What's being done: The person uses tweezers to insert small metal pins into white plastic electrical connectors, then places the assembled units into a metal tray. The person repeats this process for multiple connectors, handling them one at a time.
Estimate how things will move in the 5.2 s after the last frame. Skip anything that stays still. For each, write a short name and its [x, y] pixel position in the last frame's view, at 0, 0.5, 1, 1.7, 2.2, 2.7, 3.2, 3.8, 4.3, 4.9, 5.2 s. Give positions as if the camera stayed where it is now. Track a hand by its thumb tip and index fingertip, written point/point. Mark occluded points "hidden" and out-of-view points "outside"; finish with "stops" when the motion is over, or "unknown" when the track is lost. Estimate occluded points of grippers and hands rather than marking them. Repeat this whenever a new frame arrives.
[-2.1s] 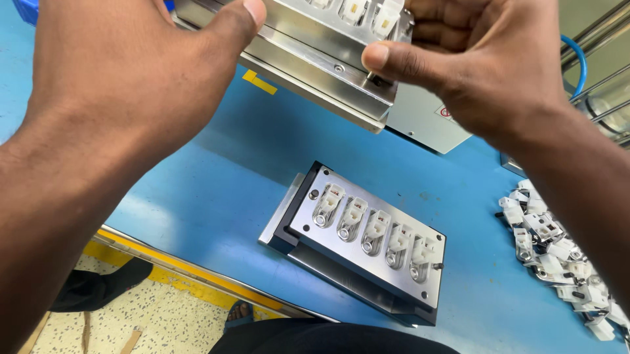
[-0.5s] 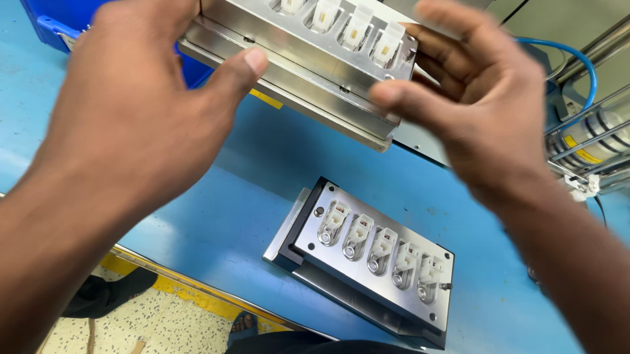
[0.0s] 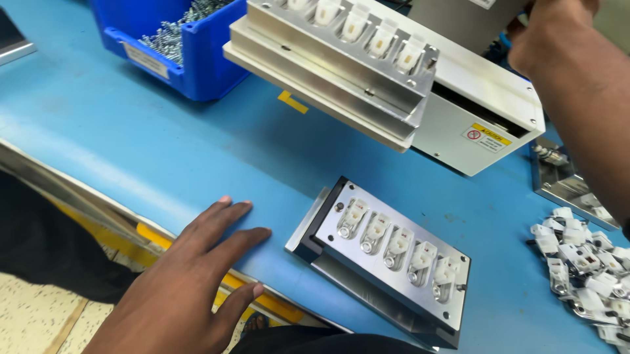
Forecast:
left hand: [260, 287]/[262, 233] [258, 251]/[255, 227] [555, 351]/[546, 330] outside outside outside outside outside outside outside outside
right hand: outside [565, 196]/[554, 194] outside outside outside outside outside outside outside outside outside

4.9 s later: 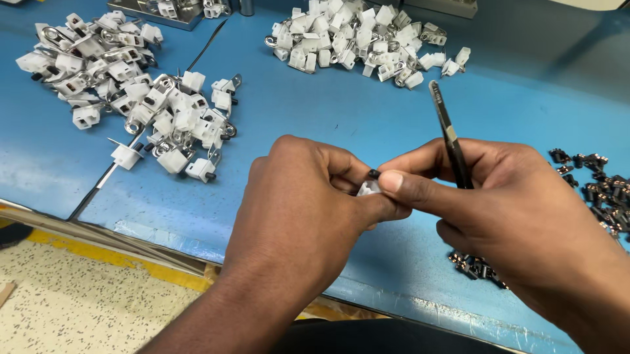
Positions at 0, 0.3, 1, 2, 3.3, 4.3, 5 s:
black metal tweezers: [457, 157] [431, 135] [362, 116] [463, 55] [491, 120] [394, 64] [451, 68]
white plastic connector: [369, 189] [329, 168] [305, 157] [236, 90] hidden hidden hidden
white plastic connector: hidden hidden hidden hidden [359, 177] [317, 141] [198, 81]
small black and copper pin: [374, 174] [358, 161] [316, 155] hidden hidden hidden hidden
small black and copper pin: hidden hidden hidden hidden [435, 136] [319, 136] hidden
left hand: [388, 216]/[362, 217] [346, 192]/[326, 185] [317, 177]/[315, 167] [259, 94]/[254, 82] [363, 190]/[361, 176] [322, 156]/[310, 112] [206, 97]/[201, 72]
right hand: [405, 183]/[408, 184] [380, 165]/[391, 166] [350, 131]/[347, 148] [437, 59]/[432, 48] [449, 121]/[441, 123] [411, 31]/[395, 30] [428, 77]/[430, 80]

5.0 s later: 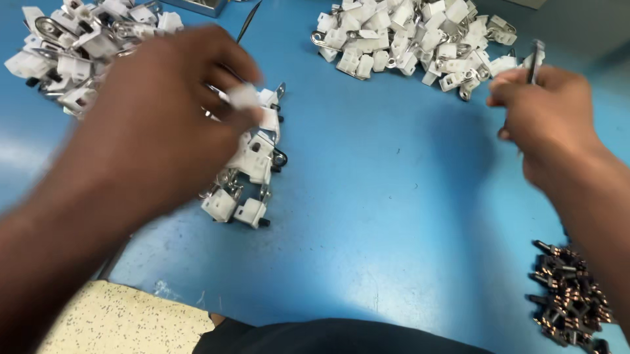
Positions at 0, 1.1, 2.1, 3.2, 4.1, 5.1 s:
black metal tweezers: [532, 79] [616, 190] [516, 148] [486, 82] [620, 228] [566, 212]
white plastic connector: [504, 68] [425, 236] [396, 217] [228, 91] hidden hidden
white plastic connector: hidden hidden hidden [455, 84] [383, 255] [413, 213]
small black and copper pin: hidden [553, 189] [399, 209] hidden hidden hidden
small black and copper pin: hidden hidden hidden hidden [537, 233] [468, 206]
left hand: [253, 119]/[246, 85] [448, 272]/[426, 258] [423, 255]/[387, 239] [240, 105]/[236, 59] [412, 261]/[413, 232] [435, 226]/[403, 227]
right hand: [498, 85]/[498, 88] [543, 194]/[552, 185] [522, 90]/[489, 89] [452, 96]/[477, 86] [546, 236]/[562, 231] [473, 184]/[476, 164]

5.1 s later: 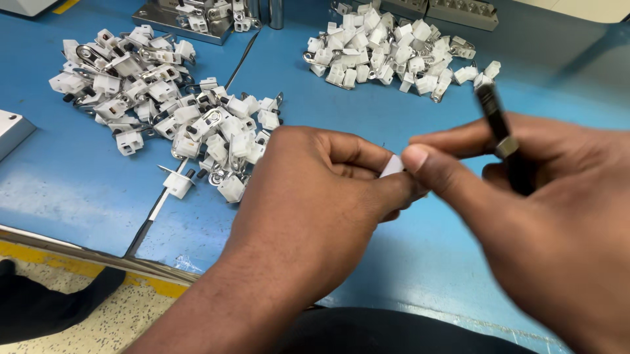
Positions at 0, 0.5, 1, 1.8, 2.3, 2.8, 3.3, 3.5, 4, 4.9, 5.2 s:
black metal tweezers: [514, 162] [515, 80] [408, 90] [418, 148] [544, 204] [548, 185] [478, 168] [457, 173] [442, 164] [492, 97] [486, 85]
white plastic connector: [394, 167] [379, 154] [373, 175] [229, 128] stops
white plastic connector: hidden hidden hidden [363, 154] [420, 218] [395, 219] [386, 195] [382, 187] [372, 189] [382, 183] [373, 176]
small black and copper pin: [446, 183] [381, 151] hidden hidden hidden hidden hidden hidden hidden hidden hidden
small black and copper pin: hidden hidden hidden hidden [498, 214] [489, 187] hidden hidden hidden [399, 183] hidden
left hand: [415, 184]/[391, 195] [399, 174]/[389, 170] [395, 188]/[388, 193] [357, 157]/[332, 136] [429, 226]/[407, 243] [405, 223]/[389, 234] [401, 206]/[395, 209] [400, 200]/[396, 199] [391, 209]/[379, 196] [403, 206]/[391, 201] [399, 194]/[381, 191]
right hand: [441, 149]/[444, 138] [527, 41]/[501, 55] [391, 109]/[378, 100] [379, 170]/[387, 167] [507, 224]/[520, 226] [489, 199]/[500, 196] [425, 197]/[443, 192] [414, 182]/[418, 199] [405, 170]/[412, 198] [504, 72]/[492, 71] [434, 74]/[436, 61]

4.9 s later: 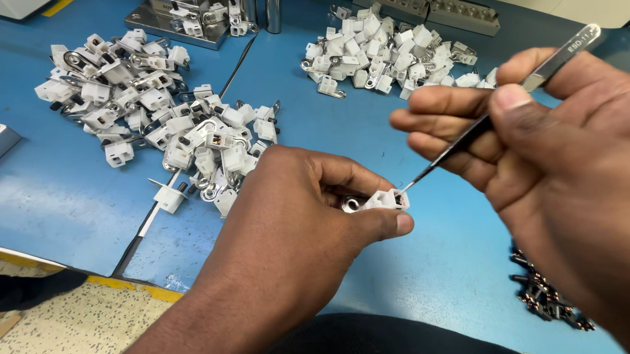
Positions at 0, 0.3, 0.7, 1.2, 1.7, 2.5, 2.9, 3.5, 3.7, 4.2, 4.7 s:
black metal tweezers: [497, 113] [493, 107] [403, 73] [342, 80] [460, 238] [568, 238] [579, 245] [546, 209] [472, 215] [497, 164] [458, 190]
white plastic connector: [382, 202] [372, 193] [229, 119] [208, 114] [185, 107] stops
white plastic connector: [329, 87] [329, 87] [329, 87] [329, 85] [362, 246] [378, 263] [369, 252] [374, 233] [405, 230] [393, 217] [367, 196]
small black and copper pin: hidden hidden hidden hidden hidden hidden hidden hidden hidden [410, 184] [371, 188]
left hand: [403, 225]/[390, 217] [399, 211]/[381, 207] [244, 141]/[239, 120] [259, 122]/[239, 79] [411, 252]/[393, 243] [403, 284]/[390, 277] [393, 279]/[377, 266] [399, 261]/[376, 248] [428, 262]/[396, 249] [421, 242]/[376, 246] [399, 204]/[375, 201]
right hand: [509, 88]/[498, 87] [438, 94]/[440, 80] [382, 83]/[372, 74] [326, 97]/[343, 81] [405, 258]/[400, 240] [539, 266]/[549, 267] [534, 267]/[554, 261] [490, 224]/[500, 221] [420, 226]/[441, 216] [420, 157]/[421, 165] [421, 141]/[404, 141]

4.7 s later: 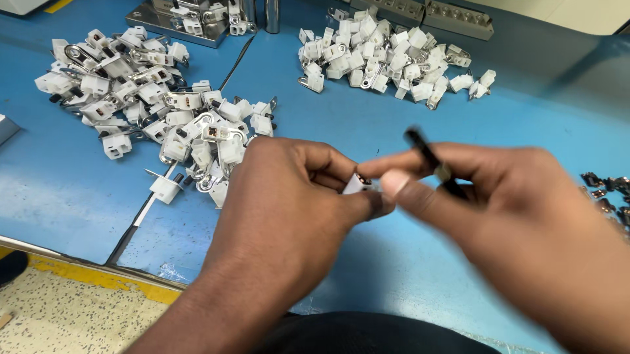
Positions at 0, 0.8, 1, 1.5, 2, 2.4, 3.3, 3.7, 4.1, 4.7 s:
black metal tweezers: [448, 181] [454, 101] [478, 76] [437, 106] [336, 84] [479, 218] [510, 167] [455, 166] [484, 98] [455, 73]
white plastic connector: [360, 186] [388, 175] [388, 163] [391, 184] [200, 90] hidden hidden hidden hidden hidden
white plastic connector: [313, 78] [313, 78] [313, 78] [313, 78] [313, 82] [368, 213] [415, 197] [378, 191] [389, 182] [367, 148]
small black and copper pin: [364, 180] [384, 165] [390, 161] hidden hidden hidden hidden hidden hidden hidden
small black and copper pin: hidden hidden hidden hidden hidden hidden [424, 180] [416, 179] [405, 178] hidden
left hand: [391, 195]/[368, 193] [427, 195]/[398, 195] [419, 192]/[392, 195] [412, 209]/[394, 198] [213, 104]/[189, 97] [381, 225]/[373, 235] [443, 214]/[413, 219] [412, 202]/[393, 200] [411, 206]/[396, 203] [386, 171]/[373, 165]
right hand: [413, 132]/[397, 134] [516, 36]/[456, 49] outside/[437, 43] [464, 30]/[419, 74] [315, 91]/[326, 95] [436, 236]/[441, 227] [447, 164]/[453, 165] [456, 141]/[441, 136] [494, 75]/[480, 70] [477, 15]/[443, 38]

